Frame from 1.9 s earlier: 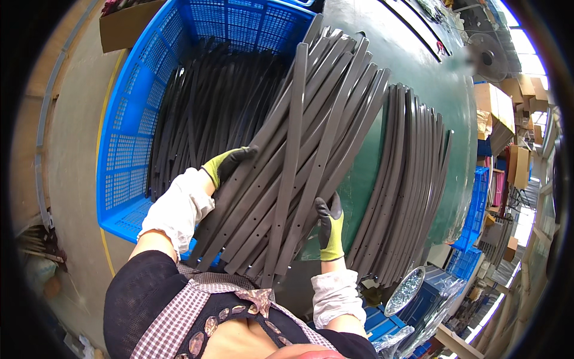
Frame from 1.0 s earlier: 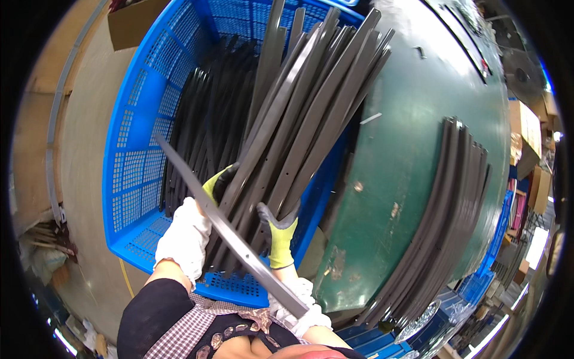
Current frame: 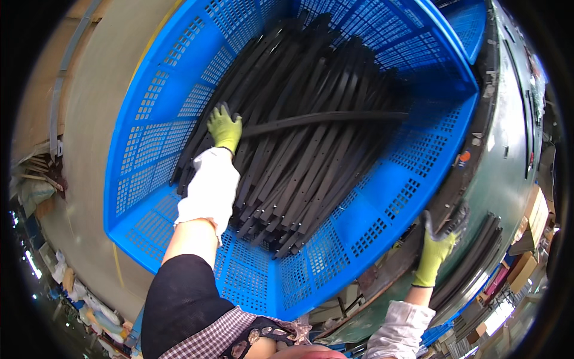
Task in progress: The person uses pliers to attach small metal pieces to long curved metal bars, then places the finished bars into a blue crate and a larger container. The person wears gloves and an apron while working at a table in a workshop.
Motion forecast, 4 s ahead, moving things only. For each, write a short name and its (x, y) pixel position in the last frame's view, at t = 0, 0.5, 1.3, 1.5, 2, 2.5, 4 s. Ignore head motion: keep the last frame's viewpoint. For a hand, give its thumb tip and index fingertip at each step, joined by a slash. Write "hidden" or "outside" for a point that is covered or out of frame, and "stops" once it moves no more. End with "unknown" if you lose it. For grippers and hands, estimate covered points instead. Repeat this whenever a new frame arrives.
single curved dark metal bar: (300, 120) (228, 86) (217, 101) (215, 104) (224, 150) (179, 269) hidden
bundle of curved dark metal bars: (471, 260) (471, 260) (471, 260) (471, 260) (471, 260) (471, 260) (418, 278)
left hand: (238, 117)/(221, 105) (213, 140)/(203, 124) (209, 149)/(198, 138) (211, 153)/(198, 142) (199, 178)/(222, 153) (79, 281)/(138, 222) (364, 288)/(373, 267)
right hand: (432, 212)/(465, 202) (440, 215)/(467, 201) (441, 214)/(468, 200) (440, 213)/(467, 199) (431, 206)/(463, 197) (425, 198)/(458, 188) (438, 311)/(444, 317)

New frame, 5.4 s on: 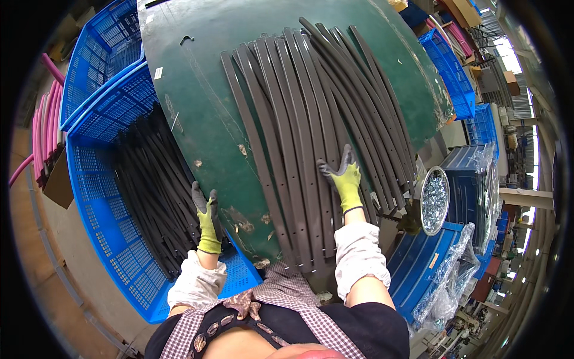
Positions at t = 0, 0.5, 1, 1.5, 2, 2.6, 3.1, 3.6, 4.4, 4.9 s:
bundle of curved dark metal bars: (296, 148) (290, 152) (254, 162) (210, 173) (166, 186) (152, 201) (153, 206) stops
bundle of curved dark metal bars: (372, 117) (372, 117) (372, 117) (372, 117) (372, 117) (372, 117) (372, 117) (372, 117) (353, 114) (326, 129)
left hand: (211, 194)/(196, 182) (215, 195)/(197, 183) (213, 201)/(214, 187) (185, 223)/(197, 211) (166, 246)/(174, 237) (161, 247)/(148, 245) (182, 247)/(167, 249) (195, 261)/(192, 256) (295, 204)/(276, 179) (320, 179)/(287, 159)
right hand: (319, 167)/(351, 145) (327, 161)/(343, 144) (293, 182)/(305, 165) (241, 206)/(247, 189) (188, 234)/(198, 214) (172, 230)/(166, 210) (180, 238)/(177, 217) (178, 252)/(173, 234) (387, 125)/(403, 123) (341, 161)/(352, 151)

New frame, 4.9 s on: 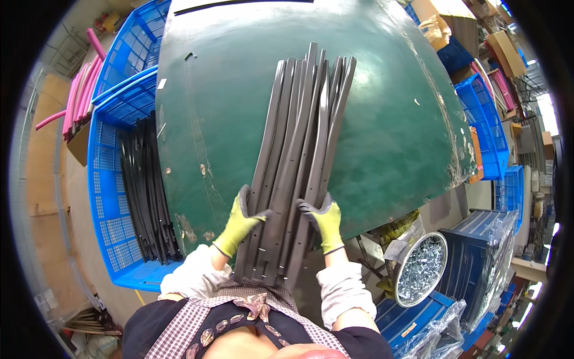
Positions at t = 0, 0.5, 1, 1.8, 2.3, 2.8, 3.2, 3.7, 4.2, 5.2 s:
bundle of curved dark metal bars: (296, 166) (256, 167) (210, 198) (150, 203) (162, 205) (161, 199) (161, 199) (161, 199) hidden hidden
left hand: (270, 215)/(247, 187) (238, 219)/(228, 193) (206, 251)/(194, 227) (151, 257)/(147, 228) (165, 226)/(164, 210) (166, 232)/(163, 222) (166, 281)/(162, 273) (206, 263)/(199, 254) (314, 253)/(320, 234) (373, 339)/(375, 335)
right hand: (300, 204)/(326, 195) (262, 211)/(273, 199) (221, 236)/(231, 216) (163, 241)/(177, 219) (166, 218)/(175, 206) (153, 248)/(155, 241) (112, 357)/(106, 347) unknown

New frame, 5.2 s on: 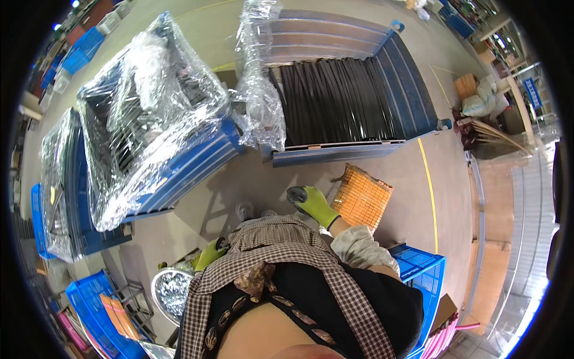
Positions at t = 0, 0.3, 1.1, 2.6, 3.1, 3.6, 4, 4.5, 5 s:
bundle of curved dark metal bars: (300, 106) (300, 106) (300, 106) (305, 103) (306, 107) (309, 104) (310, 95) (317, 85) (321, 102)
left hand: (226, 246)/(221, 238) (231, 191)/(228, 182) (316, 140)/(310, 137) (308, 148)/(293, 145) (309, 150)/(296, 149) (316, 143)/(308, 142) (302, 115)/(302, 117) (306, 105)/(310, 107) (316, 144)/(323, 145)
right hand: (290, 198)/(292, 194) (299, 171)/(300, 167) (344, 144)/(345, 142) (323, 143)/(334, 138) (322, 145)/(332, 143) (321, 140)/(319, 142) (326, 130)/(318, 132) (323, 106)/(319, 108) (330, 143)/(334, 147)

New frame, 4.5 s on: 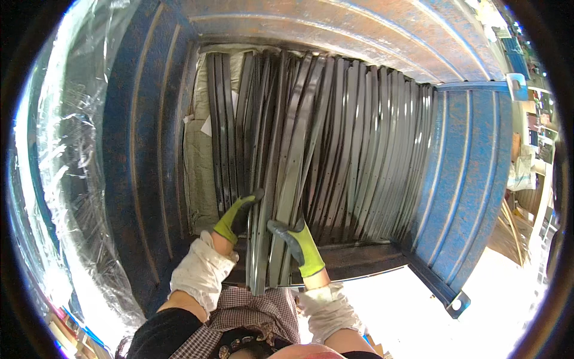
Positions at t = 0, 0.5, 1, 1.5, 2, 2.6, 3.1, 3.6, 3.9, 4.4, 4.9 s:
bundle of curved dark metal bars: (283, 171) (282, 206) (270, 241) (347, 341) outside outside outside outside outside outside hidden
left hand: (250, 198)/(261, 196) (250, 282)/(262, 282) (239, 281)/(251, 283) (262, 325)/(272, 321) outside outside outside outside outside outside outside/(241, 358)
right hand: (282, 223)/(276, 213) (267, 305)/(277, 293) (243, 350)/(252, 330) outside outside outside outside outside outside outside outside

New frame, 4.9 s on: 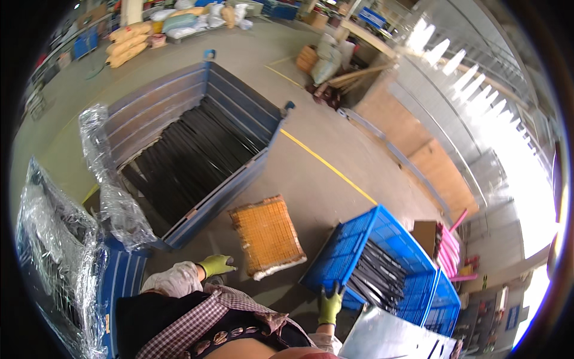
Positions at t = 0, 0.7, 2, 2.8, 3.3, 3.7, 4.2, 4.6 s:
left hand: (236, 271)/(230, 262) (173, 208)/(173, 205) (176, 228)/(172, 235) (186, 226)/(183, 235) (186, 217)/(189, 226) (184, 218)/(187, 221) (184, 219)/(184, 220) (184, 215)/(184, 217)
right hand: (321, 287)/(337, 282) (221, 194)/(225, 184) (197, 212)/(203, 203) (194, 217)/(199, 211) (198, 217)/(204, 214) (196, 218)/(202, 213) (194, 217)/(195, 221) (183, 203)/(183, 207)

